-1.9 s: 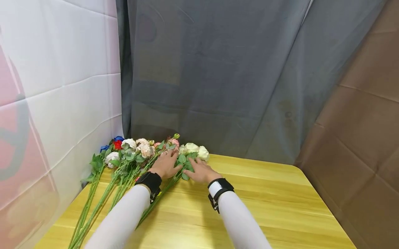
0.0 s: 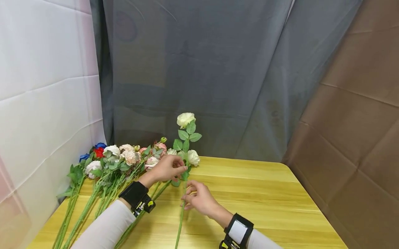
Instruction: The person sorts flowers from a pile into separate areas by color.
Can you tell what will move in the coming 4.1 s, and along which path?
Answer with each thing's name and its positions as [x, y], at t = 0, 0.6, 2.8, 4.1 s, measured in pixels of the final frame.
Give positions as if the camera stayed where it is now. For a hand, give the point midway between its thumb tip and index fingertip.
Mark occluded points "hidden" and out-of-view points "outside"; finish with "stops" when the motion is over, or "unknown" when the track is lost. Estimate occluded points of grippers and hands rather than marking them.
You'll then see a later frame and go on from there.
cream rose with long stem: [186, 173] [226, 175] hidden [302, 194]
cream rose with long stem: [171, 180] [171, 180] [169, 171] [202, 169]
left hand: [189, 170] [163, 181] [170, 175] [206, 170]
right hand: [188, 191] [229, 189] unknown

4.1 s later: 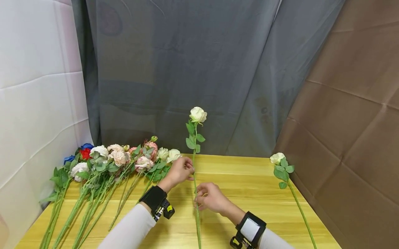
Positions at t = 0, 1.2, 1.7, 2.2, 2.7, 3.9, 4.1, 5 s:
cream rose with long stem: [194, 167] [252, 169] [273, 179] [281, 191] stops
cream rose with long stem: [152, 180] [152, 180] [152, 180] [151, 175] [156, 177] [200, 170] [205, 172] [254, 172]
left hand: [198, 168] [147, 186] [143, 191] [147, 189] [159, 181] [205, 174] [209, 174] unknown
right hand: [199, 195] [259, 198] [284, 206] [297, 214] [294, 207] [204, 195] [206, 196] [256, 193]

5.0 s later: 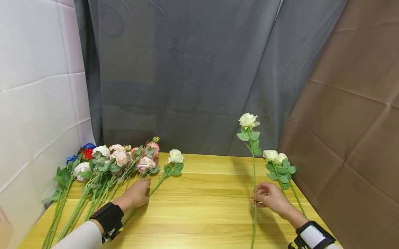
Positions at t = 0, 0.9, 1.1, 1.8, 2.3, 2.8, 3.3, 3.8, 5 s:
cream rose with long stem: [255, 173] [277, 185] [278, 188] stops
cream rose with side bud: [159, 183] [156, 185] [155, 185] [158, 183] [172, 175] [189, 170] [198, 168] [212, 168] [265, 177]
right hand: [258, 194] [288, 207] [291, 210] unknown

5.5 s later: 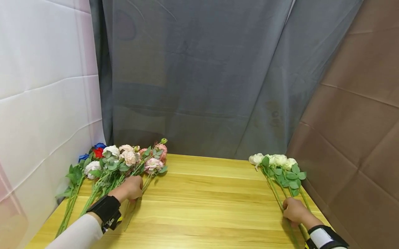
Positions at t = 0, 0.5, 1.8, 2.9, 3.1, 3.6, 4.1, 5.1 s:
pale pink peony sprig: [151, 174] [155, 170] [194, 165] [209, 165] [220, 165] [235, 166] [233, 173] [234, 176]
left hand: [145, 194] [153, 189] [194, 185] [204, 187] [191, 186] [147, 182] [133, 185] [138, 181]

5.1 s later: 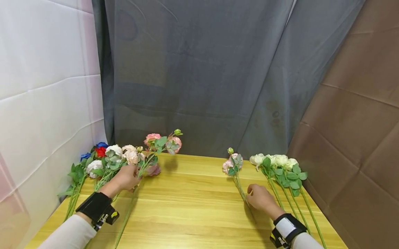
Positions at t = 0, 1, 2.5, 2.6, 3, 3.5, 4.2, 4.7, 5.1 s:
coral pink peony sprig: [147, 163] [188, 162] [231, 168] [228, 171] [225, 178] stops
purple tulip-like flower: [152, 170] [152, 170] [152, 170] [152, 170] [147, 177] [148, 173] [175, 164] [196, 160] [201, 158]
left hand: [140, 180] [190, 177] unknown
right hand: [252, 195] [200, 200] [236, 197] [235, 199] [232, 204] [232, 200] [214, 202] [200, 200] [205, 195]

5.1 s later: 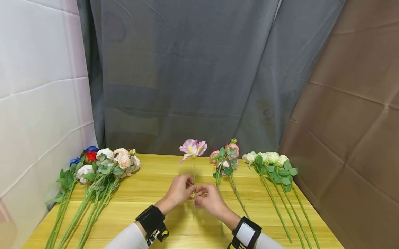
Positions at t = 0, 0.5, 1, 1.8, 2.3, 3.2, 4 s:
purple tulip-like flower: [194, 158] [224, 154] [229, 159] stops
peach peony sprig: [118, 170] [118, 170] [118, 170] [118, 170] [118, 170] [134, 156] [174, 156]
left hand: [199, 187] [168, 191] [140, 194] [112, 180] [90, 197] [130, 179] [176, 172]
right hand: [199, 195] [229, 186] [233, 189] [234, 185] [233, 187] [222, 187] [172, 209]

